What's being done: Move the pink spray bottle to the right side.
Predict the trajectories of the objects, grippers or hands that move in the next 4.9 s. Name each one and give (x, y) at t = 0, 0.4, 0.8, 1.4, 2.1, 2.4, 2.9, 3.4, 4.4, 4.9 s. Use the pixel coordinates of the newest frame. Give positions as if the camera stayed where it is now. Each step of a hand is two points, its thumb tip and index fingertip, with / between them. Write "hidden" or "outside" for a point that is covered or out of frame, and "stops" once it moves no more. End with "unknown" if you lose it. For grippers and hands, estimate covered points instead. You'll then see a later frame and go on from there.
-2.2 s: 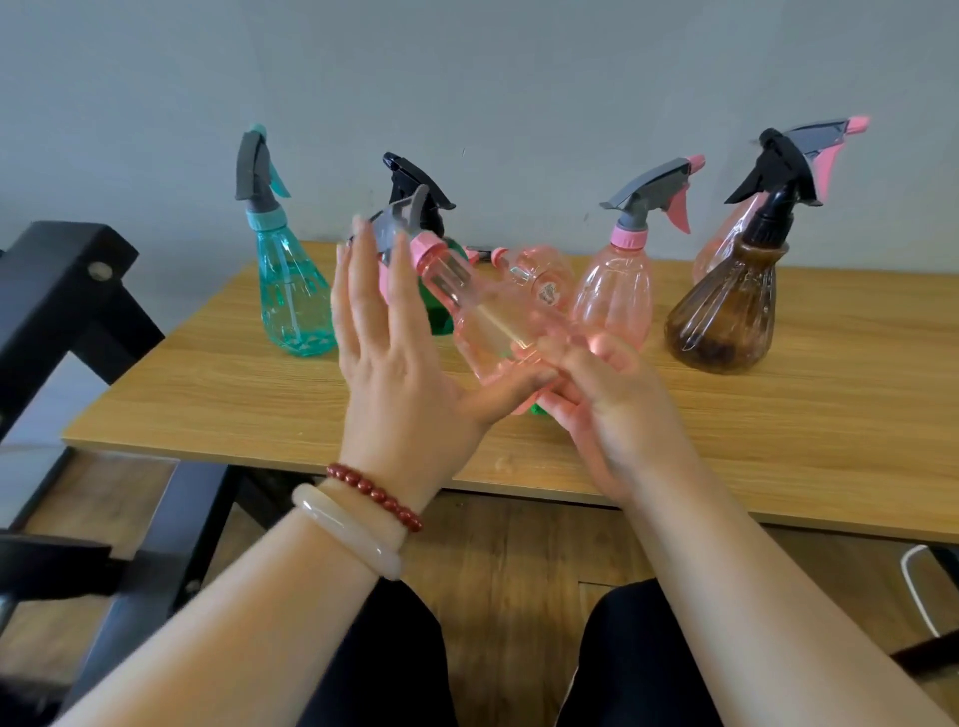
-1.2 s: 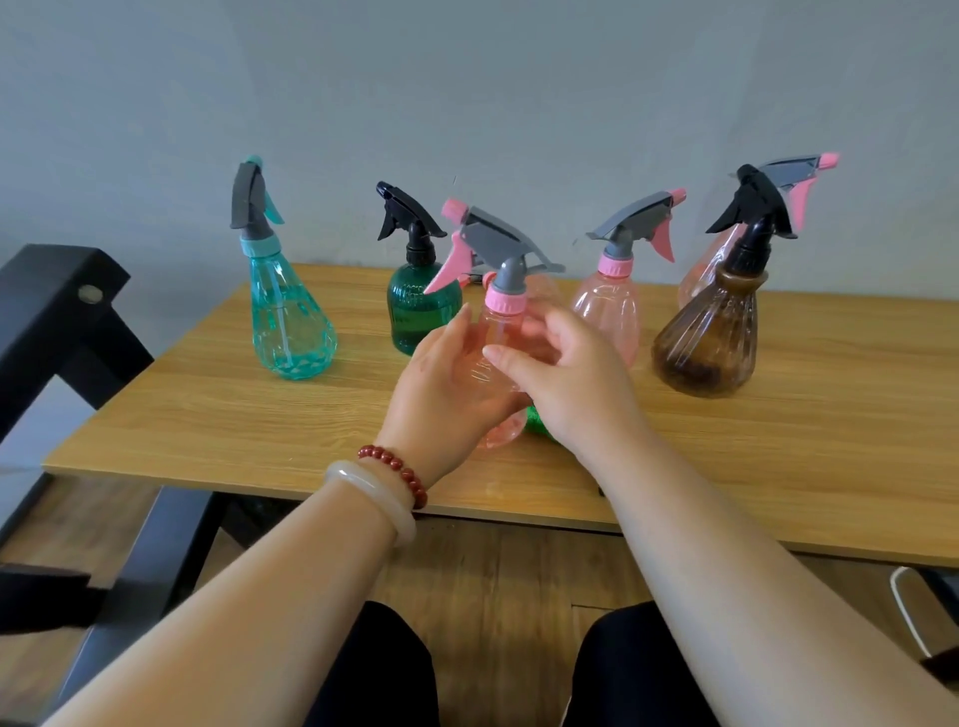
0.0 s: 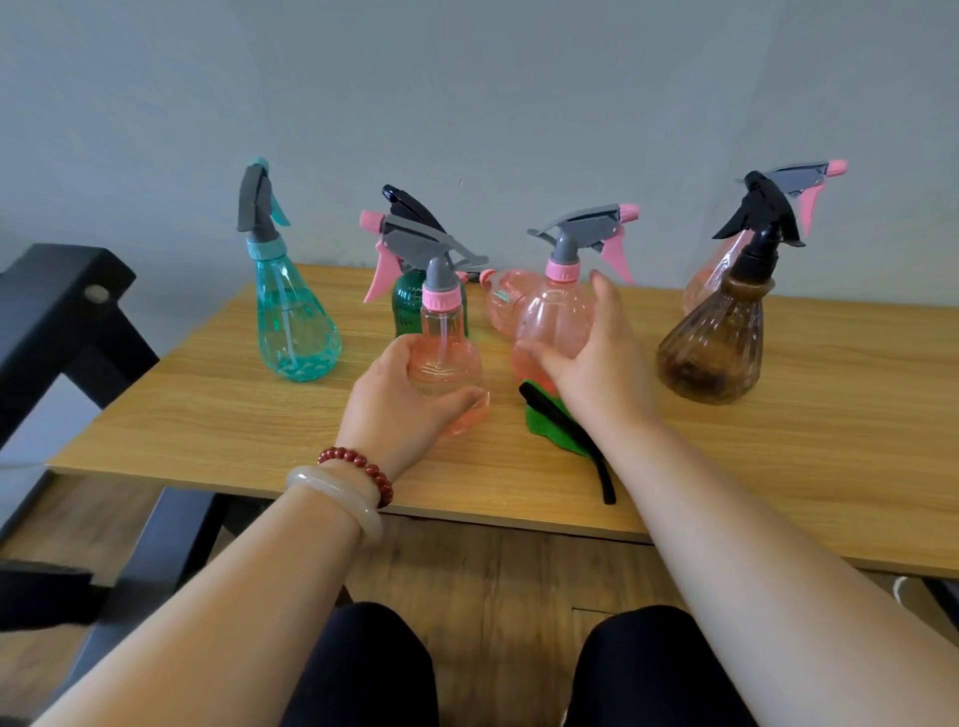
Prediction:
pink spray bottle with stepped neck: (444, 354) (420, 361) (429, 368) (545, 322) (579, 321) (564, 325) (579, 336) (612, 333) (691, 331) (769, 305)
round ribbed pink spray bottle: (554, 315) (479, 313) (470, 318) stops
brown spray bottle: (724, 328) (724, 328) (724, 328) (724, 328) (673, 298) (623, 287) (623, 279) (608, 282) stops
cone-shaped pink spray bottle: (716, 270) (716, 270) (716, 270) (716, 270) (716, 270) (716, 270) (716, 270) (725, 269) (657, 259) (657, 259)
left hand: (481, 388)/(436, 338) (454, 399)/(401, 340) (459, 404)/(411, 341) (599, 362)/(556, 298) (634, 346)/(584, 294) (622, 345)/(554, 292) (628, 359)/(572, 304) (664, 354)/(609, 298) (737, 367)/(676, 303) (720, 364)/(705, 345)
right hand: (524, 339)/(590, 265) (473, 330)/(503, 261) (522, 329)/(522, 289) (650, 340)/(672, 306) (645, 324)/(678, 262) (610, 314)/(641, 247) (632, 318)/(644, 272) (694, 304)/(778, 264) (732, 243)/(759, 205) (792, 234)/(825, 195)

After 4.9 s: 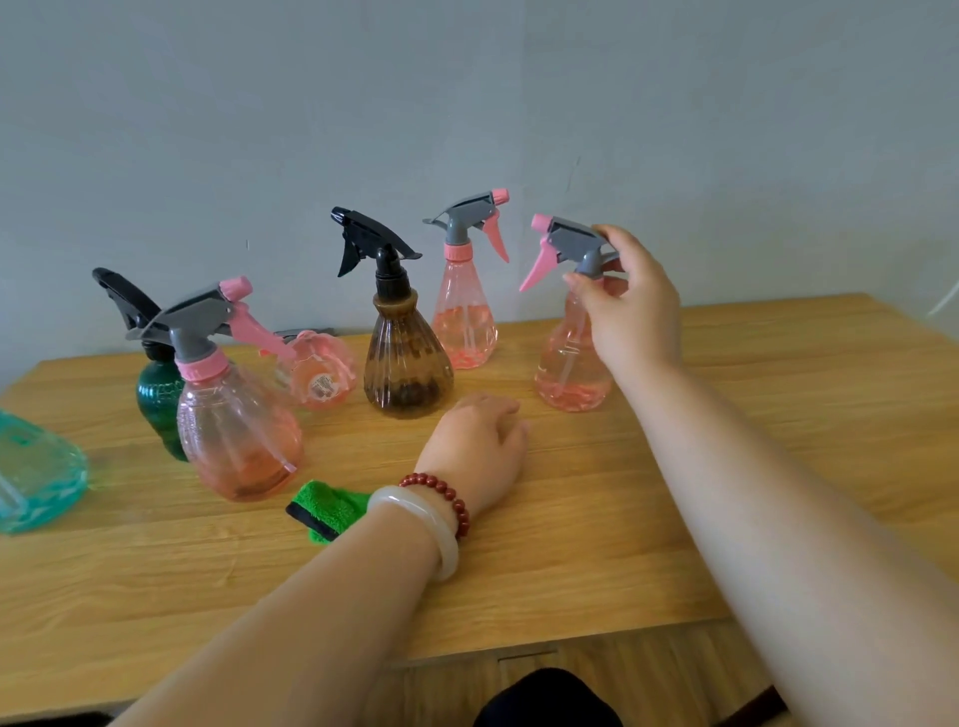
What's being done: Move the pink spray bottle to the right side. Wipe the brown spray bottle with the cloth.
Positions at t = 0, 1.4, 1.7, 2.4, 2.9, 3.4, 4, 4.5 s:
pink spray bottle with stepped neck: (578, 337) (557, 289) (555, 292) (521, 302) stops
brown spray bottle: (402, 345) (402, 345) (402, 345) (402, 345) (399, 348) (386, 400) (377, 412) (391, 403)
green cloth with black trim: (330, 511) (330, 511) (330, 511) (330, 511) (330, 511) (330, 511) (389, 480) (499, 378)
left hand: (526, 416)/(518, 393) (521, 397)/(515, 382) (519, 397)/(512, 380) (442, 403)/(449, 386) (350, 458)/(355, 418) (356, 469)/(325, 392) (285, 524)/(310, 484) (382, 403)/(366, 351)
right hand: (567, 271)/(591, 226) (561, 241)/(587, 202) (559, 249)/(605, 195) (456, 337)/(477, 294) (361, 369)/(427, 312) (352, 431)/(408, 355) (346, 529)/(342, 493) (481, 408)/(483, 350)

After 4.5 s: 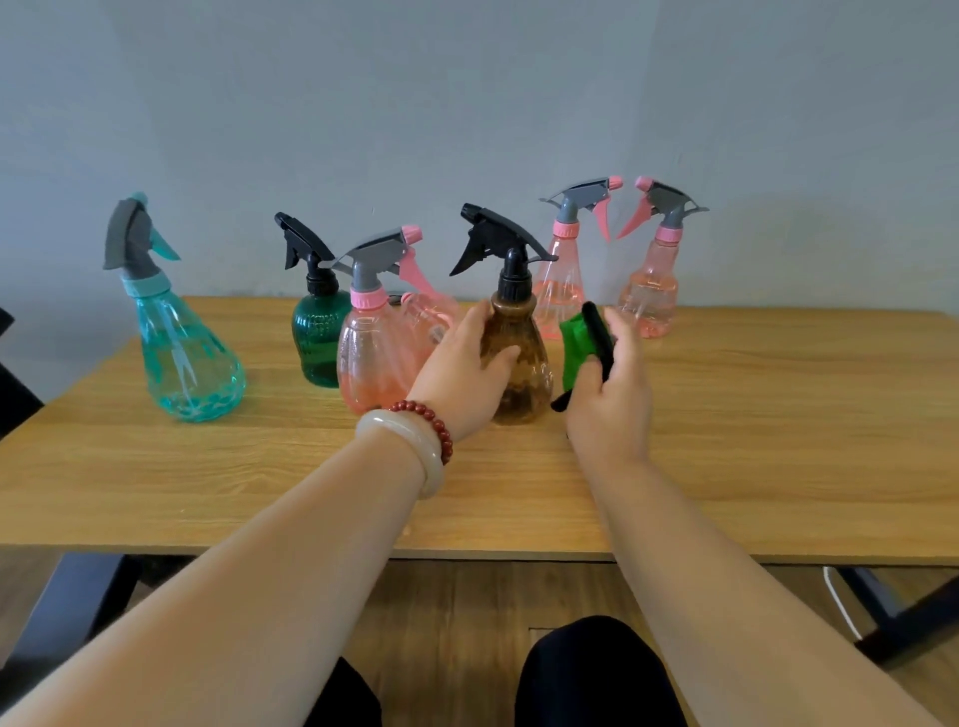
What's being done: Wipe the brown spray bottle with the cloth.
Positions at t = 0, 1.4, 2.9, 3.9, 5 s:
brown spray bottle: (517, 345) (537, 356) (533, 358) stops
green cloth with black trim: (584, 348) (567, 250) (563, 246) (606, 268) (493, 236)
left hand: (514, 342)/(497, 300) (519, 260)/(527, 248) (520, 260)/(530, 248) (518, 262)/(528, 247) (518, 260)/(529, 260)
right hand: (596, 355)/(603, 307) (559, 241)/(542, 210) (568, 232)/(549, 212) (622, 263)/(612, 233) (517, 235)/(481, 220)

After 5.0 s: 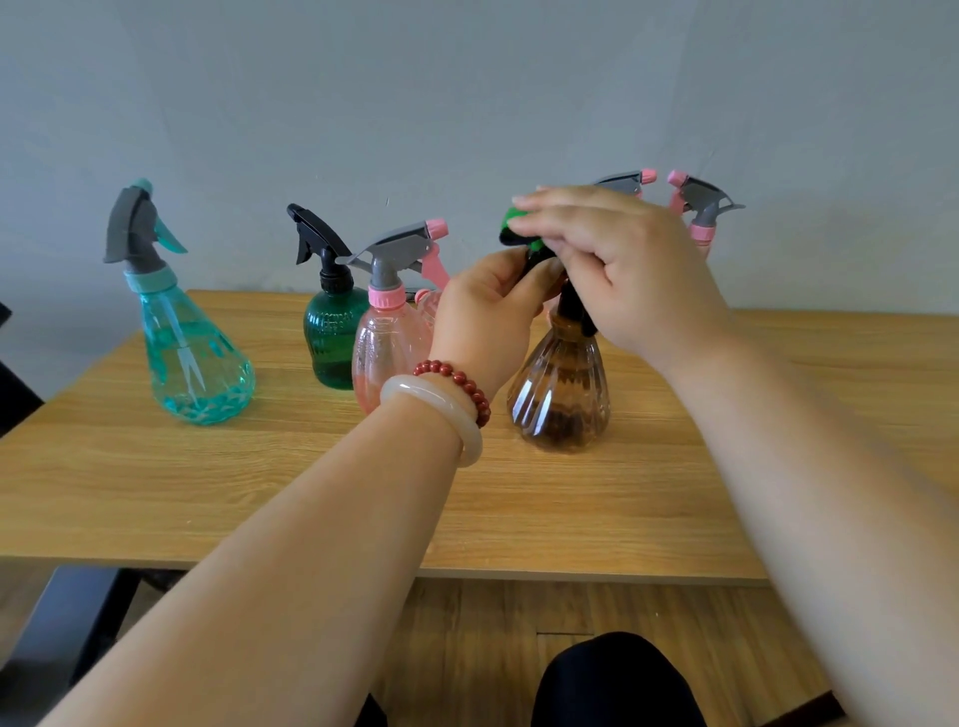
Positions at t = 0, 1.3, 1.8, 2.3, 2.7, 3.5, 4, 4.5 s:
brown spray bottle: (562, 370) (558, 368) (563, 363) (560, 367) (555, 365) (567, 356) (553, 352) (555, 355)
green cloth with black trim: (524, 232) (594, 230) (608, 244) (596, 280) (588, 310) (602, 361) (580, 349) (584, 352)
left hand: (552, 259)/(566, 259) (544, 265)/(570, 250) (543, 265)/(566, 251) (541, 266)/(565, 252) (539, 265)/(560, 244) (592, 354)/(564, 318) (572, 347)/(557, 316) (567, 351)/(566, 319)
right hand: (555, 232)/(515, 215) (613, 288)/(584, 238) (625, 296)/(610, 246) (617, 333)/(593, 286) (604, 357)/(584, 312) (616, 340)/(608, 294) (591, 352)/(580, 306) (587, 353)/(594, 294)

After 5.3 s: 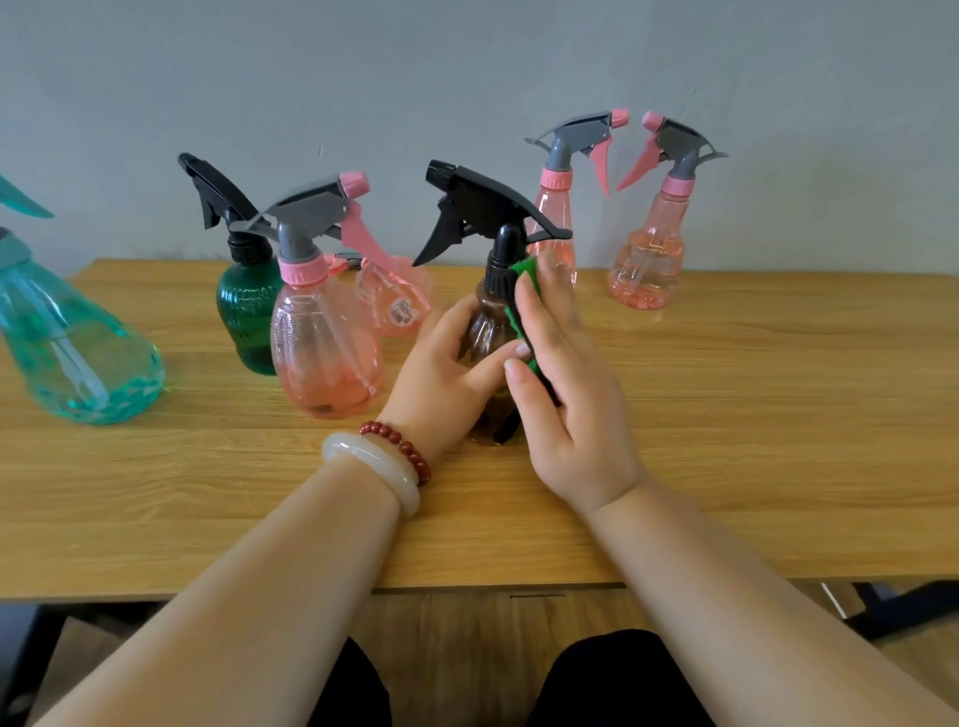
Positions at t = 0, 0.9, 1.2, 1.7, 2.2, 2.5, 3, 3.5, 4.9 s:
green cloth with black trim: (523, 315) (516, 329) (529, 354) (542, 345) (538, 328) (531, 328) (521, 362) (537, 367) (542, 334)
left hand: (534, 340)/(517, 307) (504, 324)/(505, 293) (506, 327)/(503, 293) (499, 318)/(503, 280) (495, 319)/(500, 273) (495, 320)/(502, 274) (503, 324)/(505, 290) (502, 325)/(479, 276) (519, 348)/(492, 295)
right hand: (515, 349)/(525, 276) (517, 328)/(527, 260) (536, 335)/(541, 268) (535, 310)/(533, 273) (540, 288)/(525, 257) (537, 306)/(530, 267) (530, 337)/(532, 283) (543, 334)/(528, 280) (550, 300)/(531, 238)

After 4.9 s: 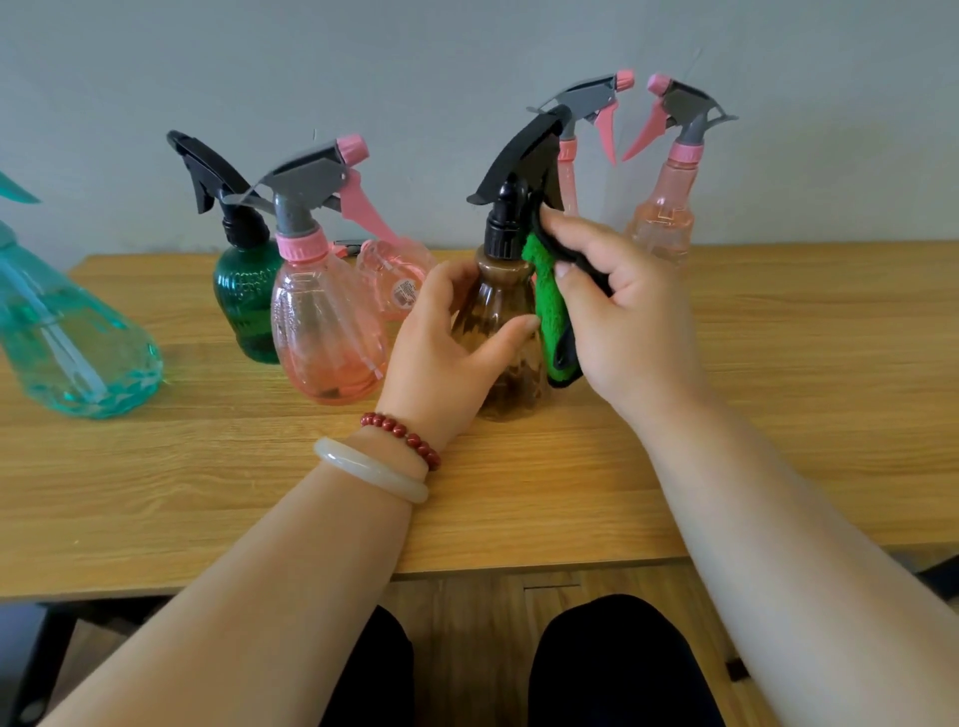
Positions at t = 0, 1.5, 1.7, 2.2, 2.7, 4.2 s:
brown spray bottle: (501, 312) (497, 310) (504, 295) (519, 274) (510, 289) (478, 353)
green cloth with black trim: (554, 303) (550, 335) (538, 261) (555, 234) (513, 278) (504, 302)
left hand: (531, 320)/(500, 265) (510, 287)/(497, 264) (486, 245)/(501, 271) (494, 199)/(530, 227) (496, 241)/(517, 239) (453, 252)/(498, 304)
right hand: (561, 267)/(540, 201) (556, 312)/(533, 287) (555, 264)/(525, 231) (569, 244)/(544, 213) (538, 286)/(506, 290) (519, 346)/(509, 266)

